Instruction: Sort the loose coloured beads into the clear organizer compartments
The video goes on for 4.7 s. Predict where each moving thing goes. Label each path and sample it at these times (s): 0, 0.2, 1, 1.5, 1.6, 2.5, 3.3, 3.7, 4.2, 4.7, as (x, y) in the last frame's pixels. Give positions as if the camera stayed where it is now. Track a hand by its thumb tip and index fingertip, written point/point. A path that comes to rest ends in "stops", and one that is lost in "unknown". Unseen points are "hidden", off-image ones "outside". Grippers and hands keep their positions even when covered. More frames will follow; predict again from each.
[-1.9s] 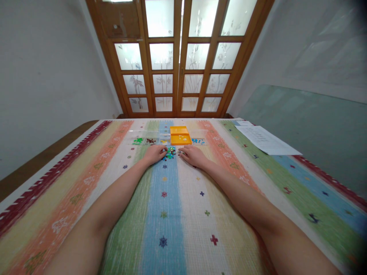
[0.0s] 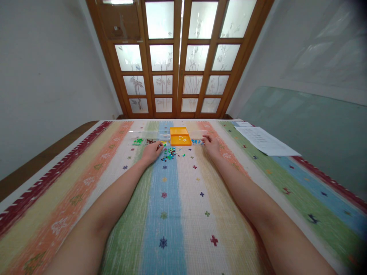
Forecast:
small green bead: (162, 144) (161, 144) (140, 140) hidden hidden hidden hidden hidden hidden hidden
small blue bead: hidden hidden hidden (183, 149) (183, 149) (186, 149) (202, 140) hidden hidden hidden
small green bead: hidden hidden hidden hidden hidden (178, 157) (173, 148) (153, 139) (135, 137) hidden
left hand: (163, 147)/(163, 148) (162, 146)/(161, 146) (142, 139)/(143, 140) (176, 156)/(177, 153) (180, 158)/(183, 153) (178, 158)/(180, 158) (172, 150)/(174, 149) (152, 141)/(153, 139) (135, 138)/(135, 137) (149, 141)/(151, 141)
right hand: (205, 138)/(203, 136) (202, 139)/(200, 139) (185, 151)/(180, 150) (186, 150)/(183, 151) (186, 151)/(183, 151) (188, 150)/(186, 151) (204, 140)/(203, 140) (196, 143)/(193, 142) (191, 147)/(189, 147) (191, 151)/(188, 151)

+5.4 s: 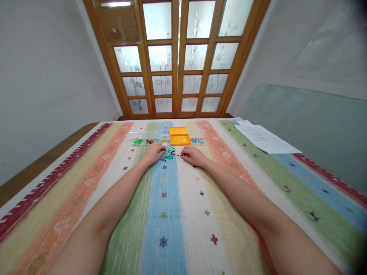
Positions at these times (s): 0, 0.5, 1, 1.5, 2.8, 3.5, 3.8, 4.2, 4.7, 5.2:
small blue bead: (181, 155) (184, 152) (185, 150) (185, 149) (199, 139) hidden hidden hidden hidden hidden
small green bead: hidden (165, 150) (157, 143) (139, 140) hidden hidden hidden hidden hidden hidden
small green bead: hidden hidden hidden hidden hidden hidden (166, 152) (165, 148) (157, 142) (140, 139)
left hand: (164, 152)/(167, 151) (164, 152)/(166, 152) (157, 146)/(159, 144) (142, 140)/(142, 138) (151, 143)/(154, 141) (165, 154)/(167, 153) (165, 154)/(167, 154) (164, 151)/(165, 151) (157, 145)/(159, 144) (143, 140)/(144, 139)
right hand: (182, 157)/(181, 158) (185, 153)/(184, 155) (186, 153)/(185, 153) (187, 152)/(185, 152) (201, 139)/(199, 137) (195, 143)/(192, 142) (190, 146)/(187, 147) (182, 155)/(178, 155) (182, 155)/(179, 157) (182, 155)/(182, 157)

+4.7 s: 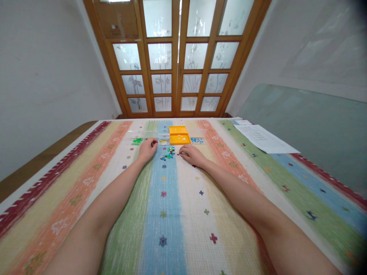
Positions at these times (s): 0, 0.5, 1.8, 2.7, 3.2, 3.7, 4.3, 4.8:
small green bead: (157, 141) (139, 138) hidden hidden hidden hidden hidden hidden
left hand: (156, 144)/(158, 143) (142, 139)/(143, 138) (169, 154)/(173, 154) (178, 161)/(181, 159) (177, 159)/(182, 159) stops
right hand: (182, 155)/(179, 156) (182, 154)/(182, 156) (188, 144)/(186, 137) (185, 146)/(185, 135) (185, 146)/(182, 140) (182, 151)/(180, 150) stops

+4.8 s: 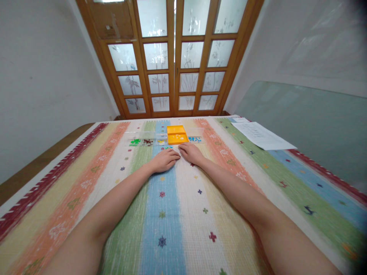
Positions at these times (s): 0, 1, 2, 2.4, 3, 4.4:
left hand: (177, 161)/(182, 160) (152, 142)/(156, 140) (164, 149)/(168, 147) (165, 151)/(169, 149) (165, 151)/(169, 149) (162, 149)/(162, 151)

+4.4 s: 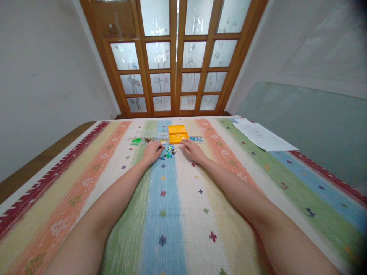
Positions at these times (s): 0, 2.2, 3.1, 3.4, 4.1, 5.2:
small white bead: hidden (174, 156) (181, 148) (188, 141) (183, 140) hidden
small brown bead: hidden hidden hidden hidden (161, 154) (147, 139)
left hand: (163, 149)/(163, 150) (137, 139)/(136, 134) (161, 150)/(164, 150) (165, 153)/(169, 148) (159, 159)/(160, 158) (148, 140)/(147, 139)
right hand: (183, 147)/(179, 144) (176, 161)/(174, 161) (183, 151)/(181, 151) (189, 143)/(188, 143) (185, 141)/(184, 141) (174, 156)/(171, 156)

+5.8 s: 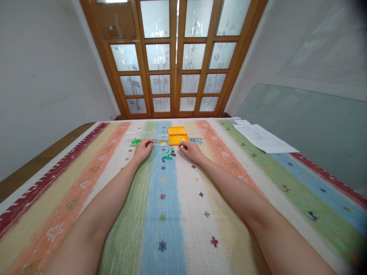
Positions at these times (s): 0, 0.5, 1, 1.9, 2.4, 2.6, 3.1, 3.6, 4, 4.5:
small blue bead: (179, 146) (198, 138) hidden hidden hidden hidden hidden hidden hidden hidden
small green bead: hidden hidden hidden (163, 149) (161, 147) (161, 147) (161, 147) (160, 146) (154, 143) (135, 139)
small blue bead: hidden hidden hidden hidden hidden hidden hidden (175, 154) (178, 151) (190, 139)
left hand: (152, 145)/(154, 144) (160, 151)/(163, 151) (165, 154)/(168, 153) (163, 151)/(163, 152) (161, 150)/(162, 150) (161, 150)/(162, 149) (161, 150)/(162, 148) (159, 149)/(161, 148) (154, 145)/(155, 144) (135, 140)/(135, 140)
right hand: (181, 148)/(179, 148) (198, 137)/(198, 134) (181, 149)/(178, 147) (177, 154)/(173, 152) (178, 154)/(176, 153) (176, 155)/(173, 154) (178, 155)/(175, 156) (177, 155)/(176, 156) (179, 152)/(178, 153) (190, 142)/(189, 142)

